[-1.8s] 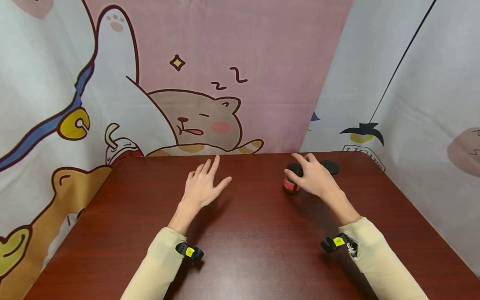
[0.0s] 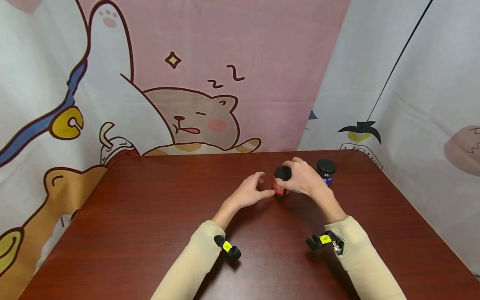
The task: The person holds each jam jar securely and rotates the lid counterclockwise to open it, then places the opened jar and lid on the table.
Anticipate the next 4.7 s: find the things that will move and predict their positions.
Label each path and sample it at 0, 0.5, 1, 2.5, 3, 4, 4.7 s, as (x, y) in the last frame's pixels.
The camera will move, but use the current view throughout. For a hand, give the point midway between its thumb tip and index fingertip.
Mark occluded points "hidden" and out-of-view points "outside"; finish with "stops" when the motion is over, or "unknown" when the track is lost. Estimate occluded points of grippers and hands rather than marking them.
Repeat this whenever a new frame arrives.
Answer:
glass jar with red label: (281, 186) (279, 185) (275, 181) (254, 180) (250, 183) (247, 188) (247, 190)
black jar lid with white inside: (283, 172) (281, 173) (280, 170) (263, 167) (258, 170) (256, 175) (253, 175)
left hand: (275, 182) (286, 186) (286, 180) (269, 178) (261, 182) (264, 193) (262, 197)
right hand: (285, 174) (285, 176) (281, 172) (264, 168) (256, 171) (252, 176) (250, 177)

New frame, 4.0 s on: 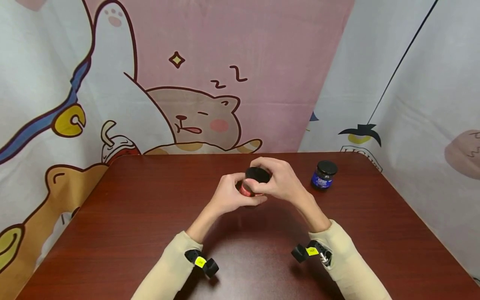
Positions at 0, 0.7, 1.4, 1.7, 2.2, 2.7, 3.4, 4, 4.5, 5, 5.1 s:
glass jar with red label: (249, 187) (249, 190) (238, 181) (231, 179) (218, 176) (208, 176) (200, 175) stops
black jar lid with white inside: (258, 175) (255, 175) (255, 165) (252, 165) (247, 165) (239, 171) (231, 178) (224, 179) stops
left hand: (265, 194) (263, 197) (252, 186) (244, 184) (231, 180) (221, 178) (212, 178) (209, 177) (207, 177) (205, 174) (204, 173)
right hand: (254, 176) (252, 177) (256, 165) (255, 166) (251, 168) (243, 172) (235, 179) (228, 182) (230, 180) stops

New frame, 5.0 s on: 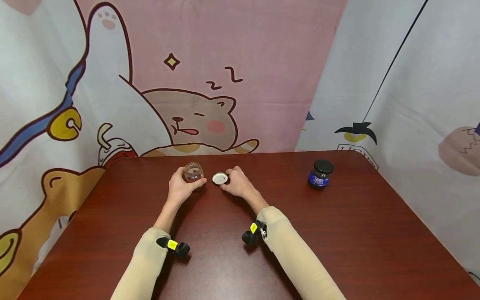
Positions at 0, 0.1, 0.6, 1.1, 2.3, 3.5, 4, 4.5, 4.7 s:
left hand: (202, 175) (201, 174) (201, 166) (205, 158) (240, 162) (266, 168) (279, 172) (293, 177) (300, 180)
right hand: (229, 180) (229, 180) (236, 173) (244, 163) (279, 154) (321, 159) (324, 165) (325, 170) (325, 171)

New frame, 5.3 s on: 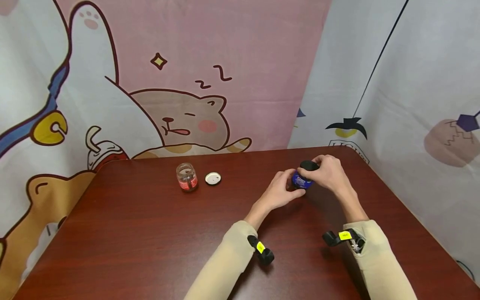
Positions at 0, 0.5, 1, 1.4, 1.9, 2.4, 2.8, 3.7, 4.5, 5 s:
glass jar with blue label: (302, 179) (295, 178) (289, 176) (280, 173) (267, 173) (256, 174) (250, 176) (244, 180) (241, 184) (236, 183)
black jar lid with white inside: (308, 166) (301, 166) (296, 163) (290, 161) (277, 161) (264, 162) (259, 163) (252, 167) (246, 171) (246, 172)
left hand: (305, 180) (304, 175) (302, 173) (296, 171) (283, 172) (270, 172) (265, 173) (261, 178) (257, 184) (251, 183)
right hand: (312, 168) (304, 167) (298, 164) (291, 163) (276, 163) (262, 161) (257, 164) (250, 166) (244, 168) (248, 174)

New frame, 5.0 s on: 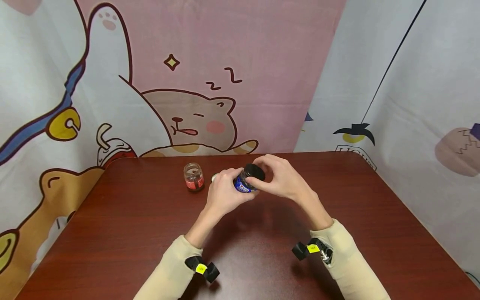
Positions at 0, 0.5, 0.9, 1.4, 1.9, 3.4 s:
glass jar with blue label: (245, 183) (242, 185) (241, 183) (235, 180) (230, 182) (217, 190)
black jar lid with white inside: (254, 172) (255, 176) (255, 172) (256, 173) (257, 177) (246, 196)
left hand: (258, 184) (258, 186) (257, 185) (247, 180) (242, 182) (227, 190)
right hand: (255, 175) (255, 178) (256, 174) (259, 173) (260, 179) (251, 196)

